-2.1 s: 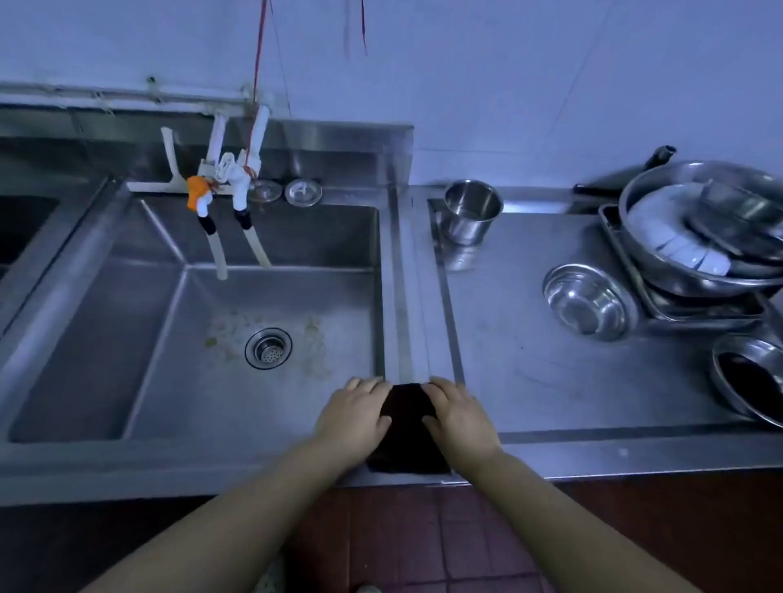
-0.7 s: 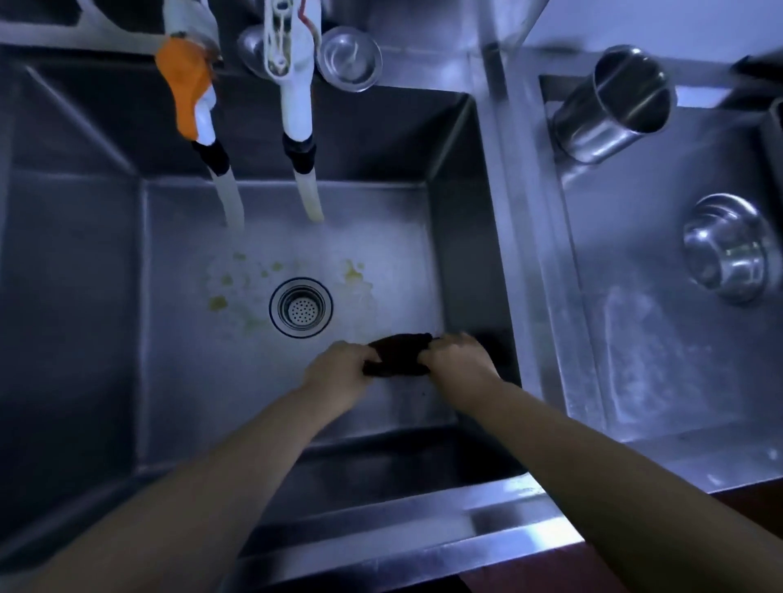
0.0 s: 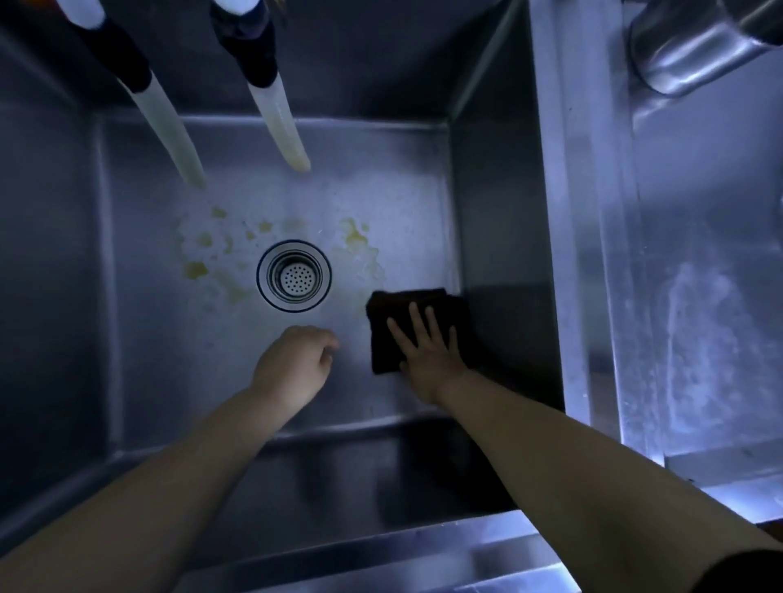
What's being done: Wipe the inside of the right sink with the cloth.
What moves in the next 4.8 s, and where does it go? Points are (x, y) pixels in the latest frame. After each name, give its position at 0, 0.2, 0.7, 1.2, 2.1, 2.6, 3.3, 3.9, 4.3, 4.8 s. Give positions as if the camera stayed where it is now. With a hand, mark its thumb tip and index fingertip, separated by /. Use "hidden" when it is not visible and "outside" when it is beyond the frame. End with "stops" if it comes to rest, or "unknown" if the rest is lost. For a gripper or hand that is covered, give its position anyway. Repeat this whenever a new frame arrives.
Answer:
dark brown folded cloth: (417, 330) (418, 273) (421, 344) (423, 245) (402, 253) (383, 293) (361, 160) (376, 317) (358, 234) (312, 188)
left hand: (321, 350)/(333, 340) (311, 348)/(321, 320) (305, 355)/(300, 296) (311, 344)/(314, 272) (310, 350)/(288, 276) (302, 346)/(258, 282) (306, 348)/(258, 282) (287, 349)/(240, 282) (218, 360)/(154, 292) (211, 372)/(158, 297)
right hand: (402, 361)/(391, 318) (397, 305)/(395, 259) (402, 378)/(405, 326) (389, 251)/(415, 216) (369, 273)/(379, 228) (346, 313)/(366, 264) (325, 183)/(340, 135) (347, 352)/(349, 301) (323, 258)/(332, 212) (276, 216)/(284, 168)

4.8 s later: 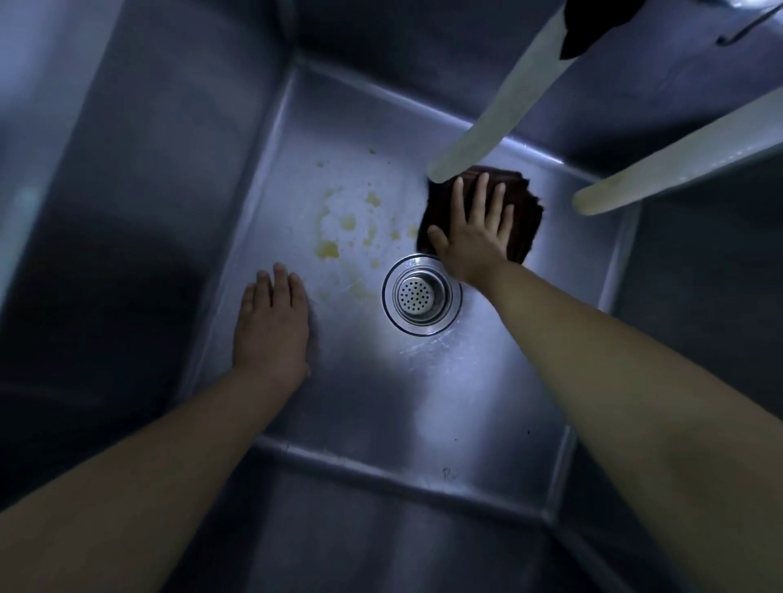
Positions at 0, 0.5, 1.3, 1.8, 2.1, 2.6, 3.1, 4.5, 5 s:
dark brown folded cloth: (482, 215) (501, 216) (381, 224) (403, 143) (360, 129) (356, 261) (354, 261) (264, 373) (324, 254)
left hand: (305, 368)/(288, 270) (306, 366)/(286, 267) (299, 356)/(283, 269) (298, 343)/(282, 265) (298, 340)/(283, 263) (322, 344)/(289, 259) (315, 328)/(317, 266) (89, 258)/(90, 279) (103, 261)/(88, 285)
right hand: (431, 228)/(460, 183) (462, 219)/(482, 179) (341, 244)/(353, 195) (365, 160)/(378, 113) (319, 152)/(325, 101) (328, 293)/(320, 236) (362, 279)/(352, 228) (236, 413)/(210, 359) (289, 289)/(285, 224)

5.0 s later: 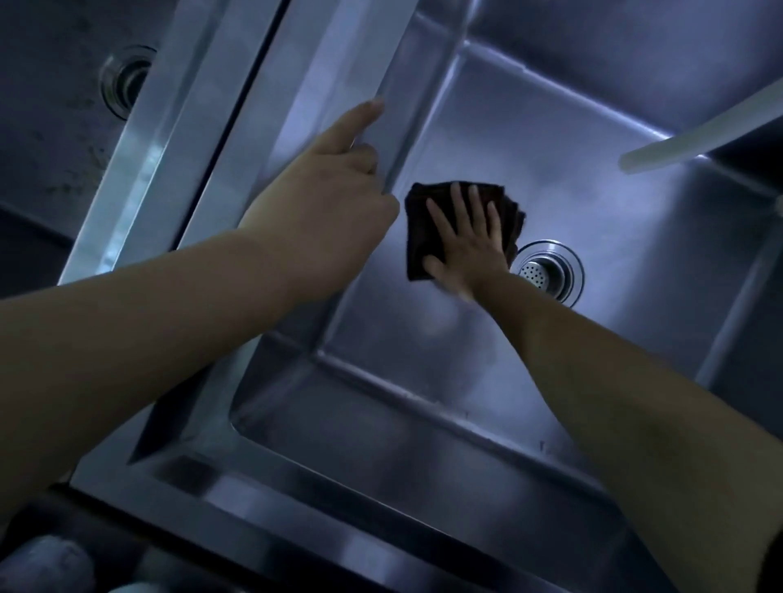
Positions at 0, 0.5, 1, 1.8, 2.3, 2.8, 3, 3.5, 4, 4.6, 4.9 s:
dark brown folded cloth: (462, 231) hidden hidden (506, 219) (497, 369) (492, 392) (435, 370) (505, 417) (539, 376) (652, 325) (567, 406)

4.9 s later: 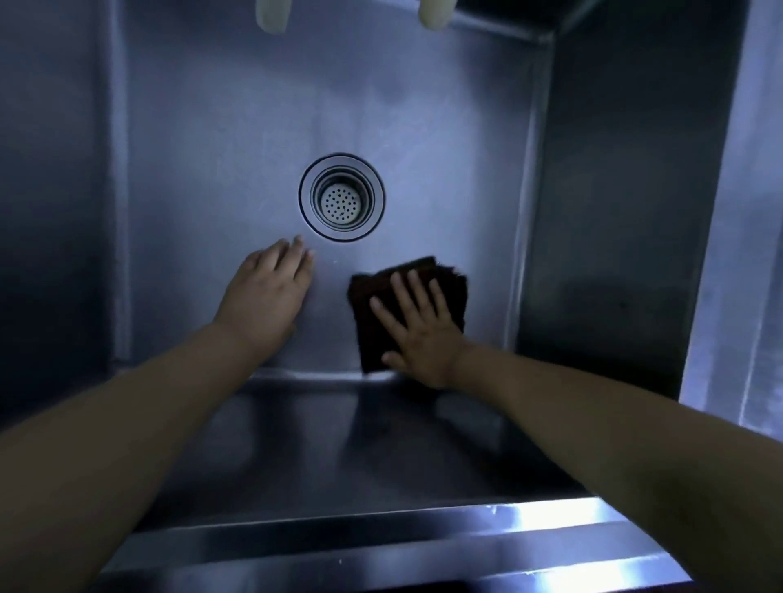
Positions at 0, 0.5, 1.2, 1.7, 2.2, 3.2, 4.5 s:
dark brown folded cloth: (407, 315) (474, 294) (466, 312) (387, 334) (477, 289) (496, 72) (410, 54)
left hand: (284, 325)/(304, 250) (294, 304)/(308, 244) (290, 318)/(307, 246) (299, 309)/(310, 243) (292, 327)/(308, 246) (295, 317)/(311, 240) (284, 310)/(306, 236)
right hand: (386, 356)/(377, 298) (430, 320)/(456, 266) (418, 300)/(476, 281) (353, 293)/(410, 324) (431, 275)/(491, 257) (457, 97)/(494, 44) (369, 79)/(384, 21)

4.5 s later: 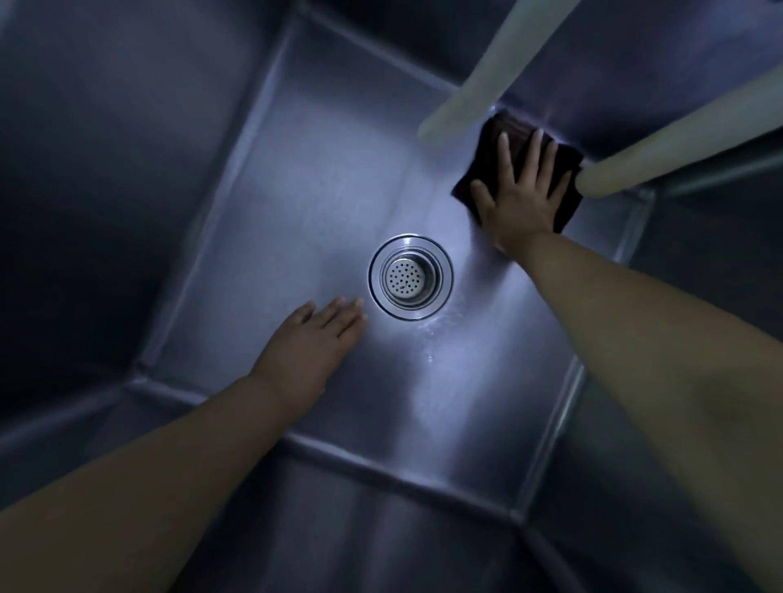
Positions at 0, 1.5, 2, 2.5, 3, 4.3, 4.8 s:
dark brown folded cloth: (520, 175) (444, 291) (446, 288) (447, 282) (443, 289) (578, 297) (481, 212)
left hand: (319, 370)/(367, 305) (345, 282)/(390, 244) (341, 283)/(398, 256) (337, 292)/(399, 257) (335, 291)/(399, 256) (346, 278)/(386, 227) (341, 295)/(365, 224)
right hand: (474, 184)/(505, 140) (378, 284)/(403, 272) (398, 298)/(403, 288) (375, 304)/(403, 270) (388, 294)/(396, 280) (545, 283)/(590, 261) (438, 205)/(477, 168)

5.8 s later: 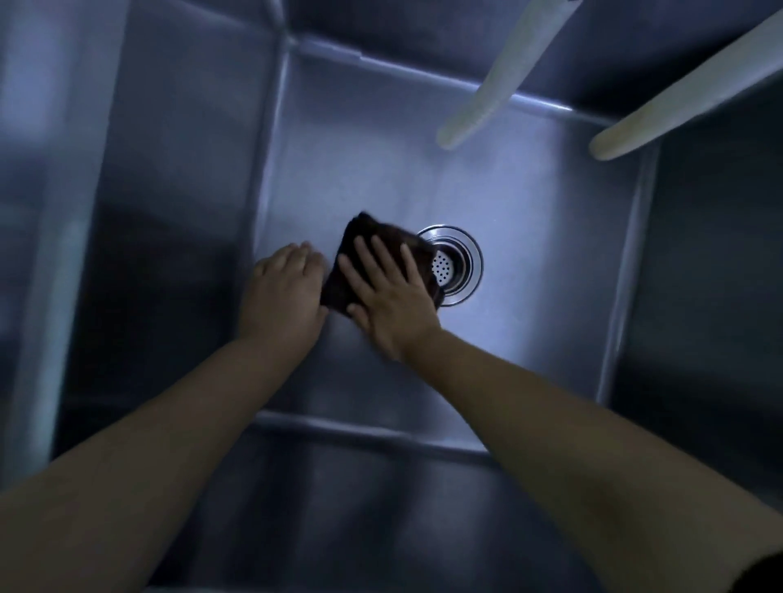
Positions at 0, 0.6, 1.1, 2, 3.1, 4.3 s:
dark brown folded cloth: (382, 268) (521, 255) (388, 222) (362, 109) (573, 295) (316, 318)
left hand: (322, 305)/(314, 246) (317, 302)/(306, 247) (282, 269)/(275, 225) (290, 282)/(286, 240) (276, 345)/(287, 286) (161, 310)/(161, 314)
right hand: (352, 306)/(346, 259) (482, 268)/(498, 230) (353, 249)/(356, 201) (324, 138)/(325, 88) (526, 292)/(553, 255) (284, 361)/(265, 310)

